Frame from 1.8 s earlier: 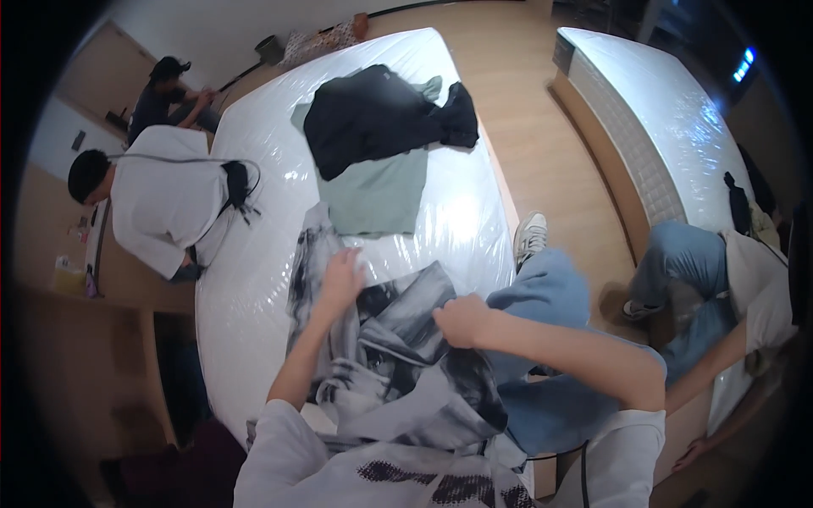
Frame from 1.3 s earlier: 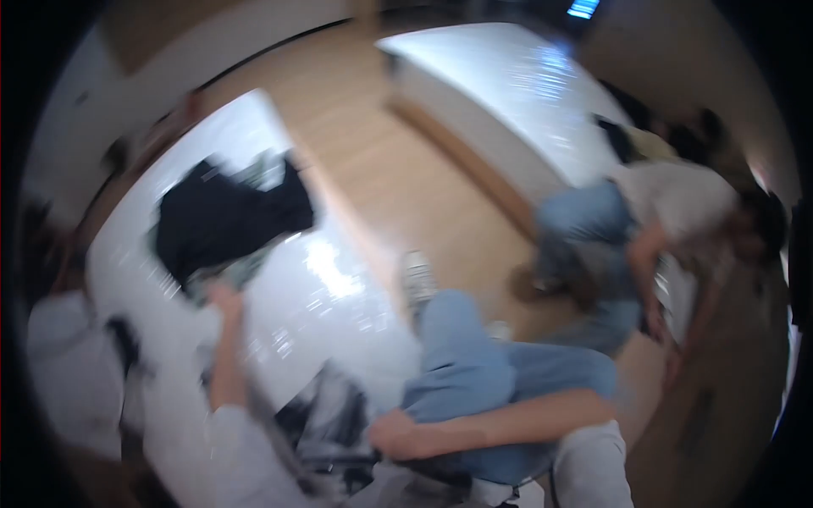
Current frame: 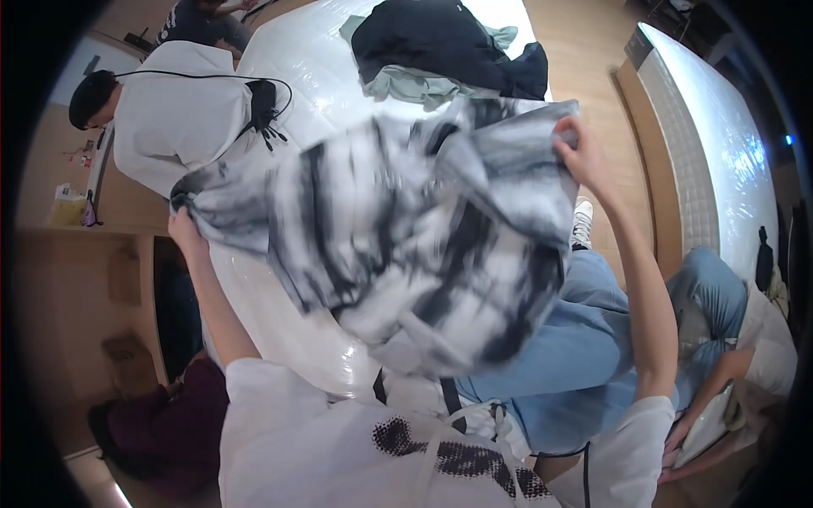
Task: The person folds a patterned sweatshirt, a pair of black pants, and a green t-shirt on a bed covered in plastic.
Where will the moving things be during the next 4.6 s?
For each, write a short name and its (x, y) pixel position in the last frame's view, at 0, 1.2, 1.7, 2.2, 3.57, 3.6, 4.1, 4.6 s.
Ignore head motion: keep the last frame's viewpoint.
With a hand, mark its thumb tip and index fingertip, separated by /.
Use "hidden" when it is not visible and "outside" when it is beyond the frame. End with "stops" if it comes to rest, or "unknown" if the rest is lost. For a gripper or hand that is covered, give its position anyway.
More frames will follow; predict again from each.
black and white tie-dye sweatshirt: (400, 229) (418, 203) (416, 206) (408, 194) (429, 189) (433, 186) (445, 189) (443, 194)
left hand: (183, 212)/(184, 206) (308, 307)/(310, 300) (317, 346)/(302, 356) (418, 172)/(405, 155) (511, 159)/(508, 131) (510, 160)/(507, 134) (369, 114)/(404, 118) (367, 148)/(367, 143)
right hand: (555, 143)/(553, 134) (569, 276)/(559, 276) (485, 141)/(505, 122) (465, 111)/(471, 92) (653, 157)/(655, 154) (652, 145)/(656, 141) (453, 179)/(439, 142) (536, 184)/(544, 169)

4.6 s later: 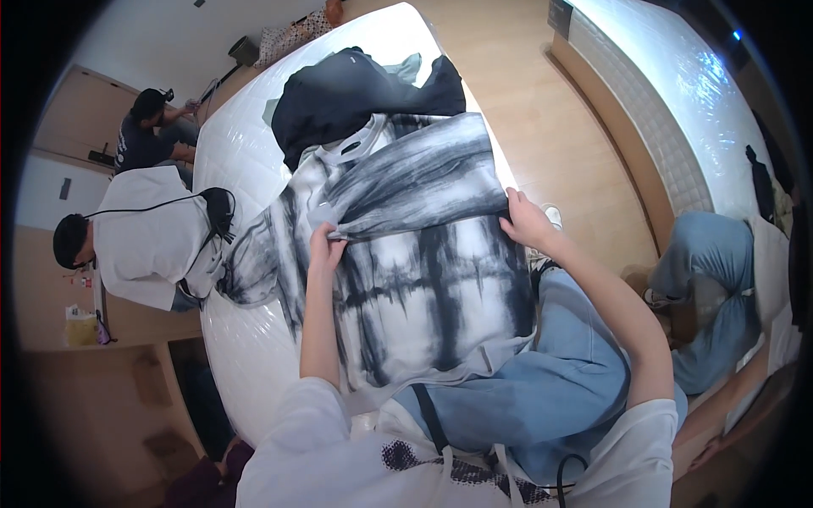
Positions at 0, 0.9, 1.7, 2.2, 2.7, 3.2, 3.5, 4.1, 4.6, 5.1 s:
black and white tie-dye sweatshirt: (413, 254) (411, 248) (411, 263) (389, 278) (390, 277) (394, 268) (383, 266) (396, 264) (401, 259) (398, 257)
left hand: (332, 226)/(332, 221) (313, 233)/(295, 229) (404, 382)/(410, 352) (364, 417)/(365, 398) (305, 415)/(313, 404) (249, 282)/(259, 280) (209, 270)/(215, 263) (322, 265)/(305, 237) (295, 284)/(286, 255) (396, 205)/(385, 189)
right hand: (505, 216)/(510, 196) (510, 226)/(511, 220) (519, 365)/(506, 348) (517, 363)/(513, 354) (530, 371)/(528, 364) (526, 364)/(523, 357) (525, 362)/(519, 356) (522, 360)/(520, 348) (525, 364)/(519, 355) (516, 360)/(508, 355)

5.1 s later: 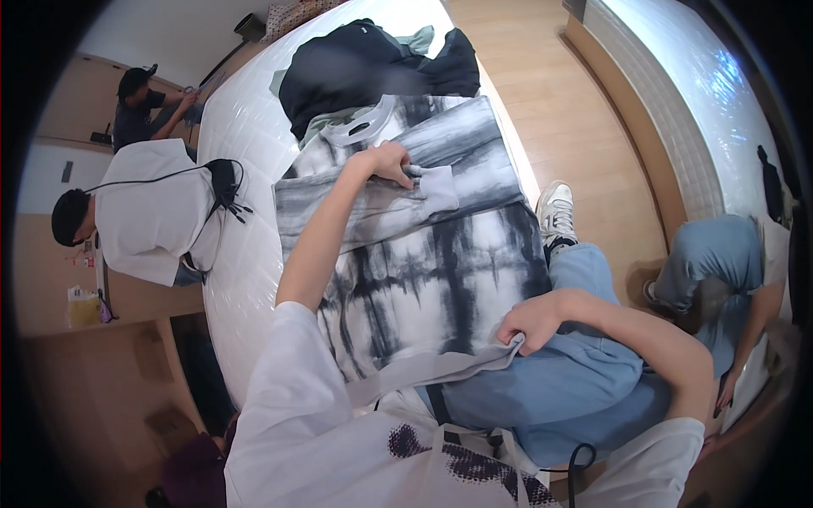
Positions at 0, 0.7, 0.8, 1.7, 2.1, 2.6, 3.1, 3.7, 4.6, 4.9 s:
black and white tie-dye sweatshirt: (413, 241) (412, 241) (409, 242) (424, 238) (427, 237) (463, 224) (458, 213) (438, 238) (404, 244) (398, 260)
left hand: (412, 187)/(402, 170) (432, 196)/(422, 163) (435, 198)/(428, 166) (456, 219)/(435, 184) (451, 214)/(430, 184) (406, 177)/(409, 170) (405, 182)/(405, 160) (419, 252)/(411, 220) (321, 387)/(325, 374) (282, 402)/(284, 397)
right hand: (525, 353)/(518, 348) (525, 352)/(519, 347) (527, 352)/(521, 347) (527, 356)/(515, 347) (525, 355)/(519, 346) (492, 330)/(487, 323) (495, 331)/(481, 323) (504, 348)/(491, 340) (513, 339)/(508, 330) (530, 338)/(527, 327)

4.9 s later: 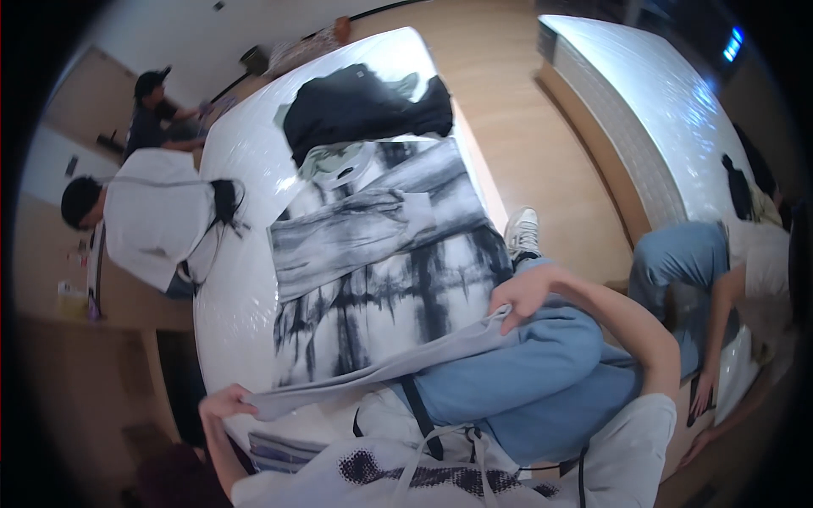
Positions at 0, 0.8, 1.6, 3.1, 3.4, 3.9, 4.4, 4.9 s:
black and white tie-dye sweatshirt: (385, 267) (378, 272) (401, 234) (405, 211) stops
left hand: (257, 411)/(259, 407) (253, 256)/(256, 253) (286, 206)/(287, 207) (410, 211)/(402, 184) (362, 206)/(349, 184) (300, 225)/(280, 214) (385, 211)/(373, 184) (294, 230)/(280, 217)
right hand: (506, 336)/(503, 331) (494, 181)/(494, 182) (488, 126)/(494, 129) (411, 194)/(407, 171) (464, 162)/(466, 140) (491, 158)/(503, 139) (416, 197)/(412, 173) (488, 159)/(502, 141)

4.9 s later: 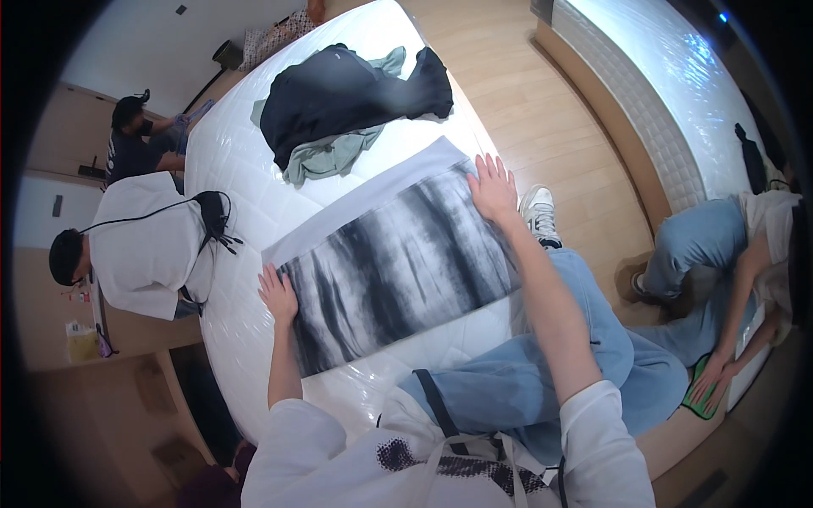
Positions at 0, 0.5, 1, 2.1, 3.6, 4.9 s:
black and white tie-dye sweatshirt: (391, 260) (391, 260) (391, 260) (377, 269) (379, 271) (392, 348)
left hand: (287, 275)/(270, 264) (375, 252)/(366, 227) (289, 280)/(274, 266) (291, 288)/(293, 281) (341, 332)/(330, 321) (379, 479)/(383, 429)
right hand: (467, 178)/(479, 155) (389, 239)/(381, 216) (450, 187)/(453, 162) (479, 190)/(481, 186) (424, 378)/(426, 361) (470, 427)/(460, 414)

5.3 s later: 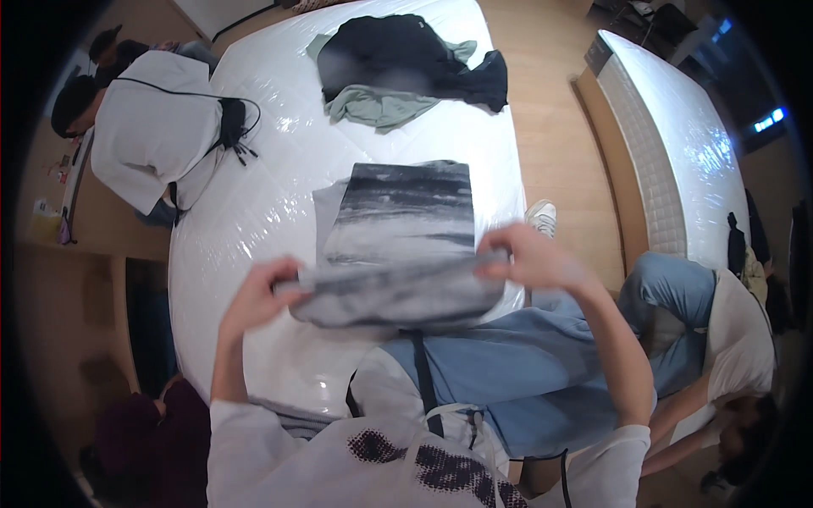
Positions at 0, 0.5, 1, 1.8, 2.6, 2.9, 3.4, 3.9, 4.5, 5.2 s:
black and white tie-dye sweatshirt: (400, 248) (423, 234) (421, 228) (260, 263) (278, 273) stops
black pants: (404, 61) (404, 61) (404, 61) (404, 61) (444, 66) (418, 4) outside (547, 82) (737, 217) (689, 243)
green t-shirt: (379, 107) (379, 107) (379, 107) (379, 107) (379, 107) (425, 85) (445, 109) stops
left hand: (307, 295)/(309, 278) (387, 182)/(381, 172) (350, 186)/(340, 185) (224, 225)/(217, 219) (379, 32)/(376, 22) outside unknown
right hand: (481, 270)/(485, 257) (468, 204)/(480, 211) (467, 192)/(470, 199) (475, 207)/(474, 209) (459, 213)/(463, 206) (472, 221)/(493, 210) (397, 227)/(400, 191) (601, 158)/(567, 134) unknown

